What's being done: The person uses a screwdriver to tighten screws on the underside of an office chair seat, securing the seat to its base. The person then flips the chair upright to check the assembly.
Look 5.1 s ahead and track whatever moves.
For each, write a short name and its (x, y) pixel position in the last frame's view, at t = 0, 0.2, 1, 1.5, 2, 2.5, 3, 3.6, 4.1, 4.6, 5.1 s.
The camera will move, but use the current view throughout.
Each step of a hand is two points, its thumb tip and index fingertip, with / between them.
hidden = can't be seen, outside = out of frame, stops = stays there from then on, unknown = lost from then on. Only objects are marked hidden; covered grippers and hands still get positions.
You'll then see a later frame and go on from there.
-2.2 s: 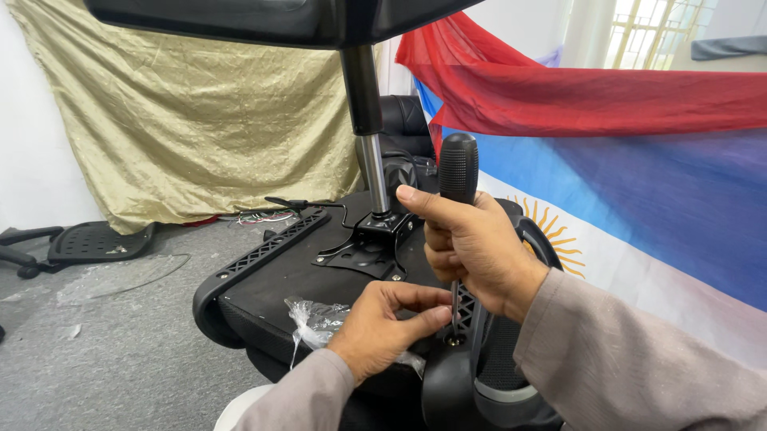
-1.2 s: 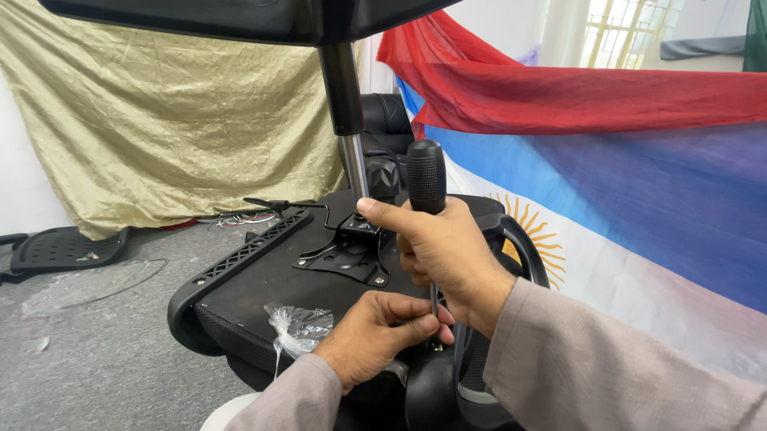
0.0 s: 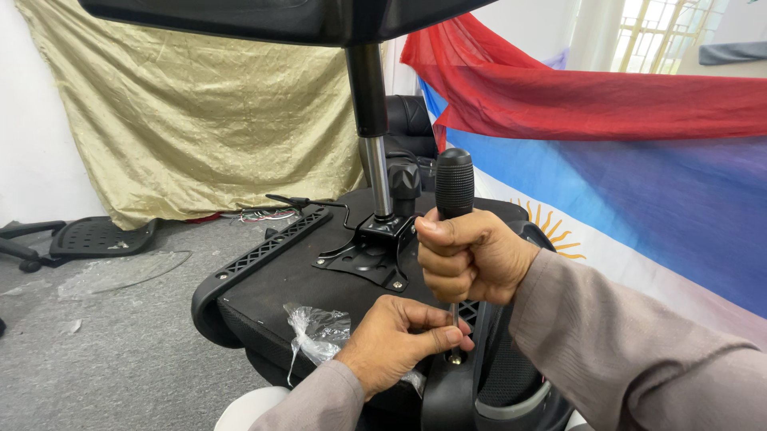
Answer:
black-handled screwdriver: (454, 230) (444, 232) (466, 231) (446, 235) (558, 257) (548, 361) (525, 341) (513, 329) (526, 307) (570, 337) (565, 408)
black office chair with looped armrests: (361, 275) (361, 275) (361, 275) (361, 275) (361, 275) (361, 275) (403, 269) (380, 272) (391, 288) (383, 274) (395, 277)
wheeled chair with black mesh seat: (276, 371) (276, 371) (276, 371) (276, 371) (276, 371) (276, 371) (276, 371) (276, 371) outside outside (411, 420)
left hand: (458, 334)/(466, 340) (462, 335)/(468, 336) (464, 337)/(464, 336) (466, 344)/(458, 337) (480, 407)/(456, 340) outside/(415, 335) (432, 428)/(420, 331) (279, 353)/(322, 369) (321, 346)/(333, 372) (300, 339)/(321, 365) (315, 341)/(331, 375)
right hand: (424, 219)/(472, 244) (403, 206)/(443, 238) (438, 183)/(463, 222) (396, 205)/(448, 236) (568, 211)/(564, 221) (547, 332)/(538, 336) (525, 310)/(519, 312) (495, 291)/(487, 304) (503, 275)/(492, 285) (543, 301)/(549, 305) (558, 353)/(552, 381)

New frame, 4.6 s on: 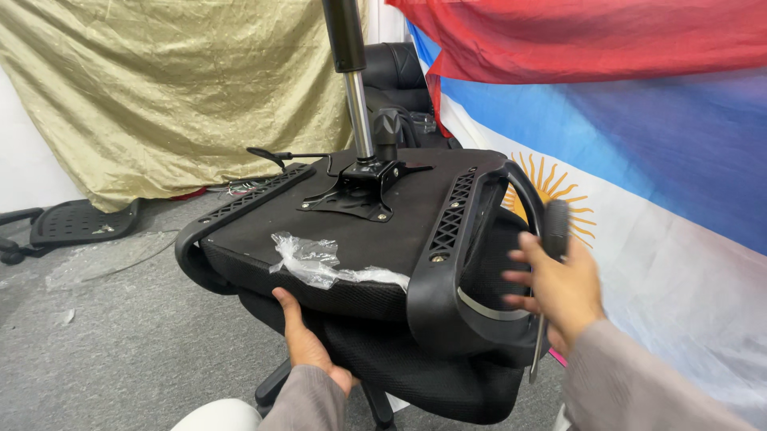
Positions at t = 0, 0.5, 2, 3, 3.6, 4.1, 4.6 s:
black-handled screwdriver: (550, 273) (550, 348) (528, 353) (544, 347) (553, 355) (551, 383) (546, 350)
black office chair with looped armrests: (354, 215) (358, 207) (355, 209) (340, 225) (344, 210) (351, 209) (372, 209)
wheeled chair with black mesh seat: (383, 357) (380, 349) (403, 350) (388, 385) (407, 413) (347, 385) (398, 333)
left hand: (276, 289)/(305, 320) (297, 296)/(318, 331) (337, 309)/(359, 303) outside outside (335, 383)/(352, 389) (321, 369)/(348, 365)
right hand: (523, 239)/(530, 244) (544, 296)/(538, 324) (524, 281)/(505, 299) (530, 269)/(511, 293) (543, 275)/(520, 299) (542, 303)/(524, 324) (535, 277)/(523, 298)

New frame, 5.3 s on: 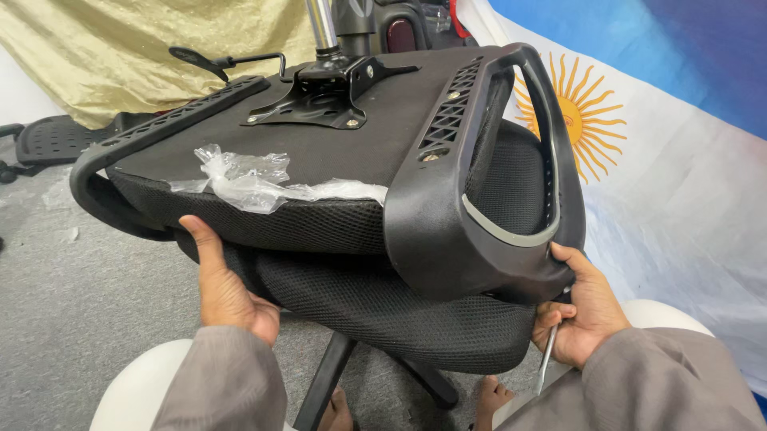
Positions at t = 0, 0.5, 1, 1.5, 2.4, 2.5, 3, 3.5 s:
black-handled screwdriver: (555, 329) (554, 317) (549, 307) (549, 316) (548, 300) (550, 300) (550, 294) (554, 255)
black office chair with looped armrests: (314, 132) (311, 125) (302, 142) (311, 147) (310, 140) (314, 138) (304, 143) (294, 156)
wheeled chair with black mesh seat: (372, 305) (370, 301) (376, 312) (370, 311) (370, 303) (374, 303) (378, 311) (388, 321)
left hand: (177, 241)/(227, 252) (263, 259)/(268, 243) (252, 269)/(266, 260) (259, 266)/(248, 256) (268, 265)/(242, 259) (267, 268)/(242, 256) (264, 278)/(226, 266) (263, 284)/(106, 230)
right hand: (554, 245)/(537, 273) (560, 235)/(545, 249) (553, 235)/(544, 254) (552, 245)/(541, 272) (550, 220)/(522, 228) (548, 226)/(525, 228) (549, 228)/(530, 232) (530, 225)/(516, 228)

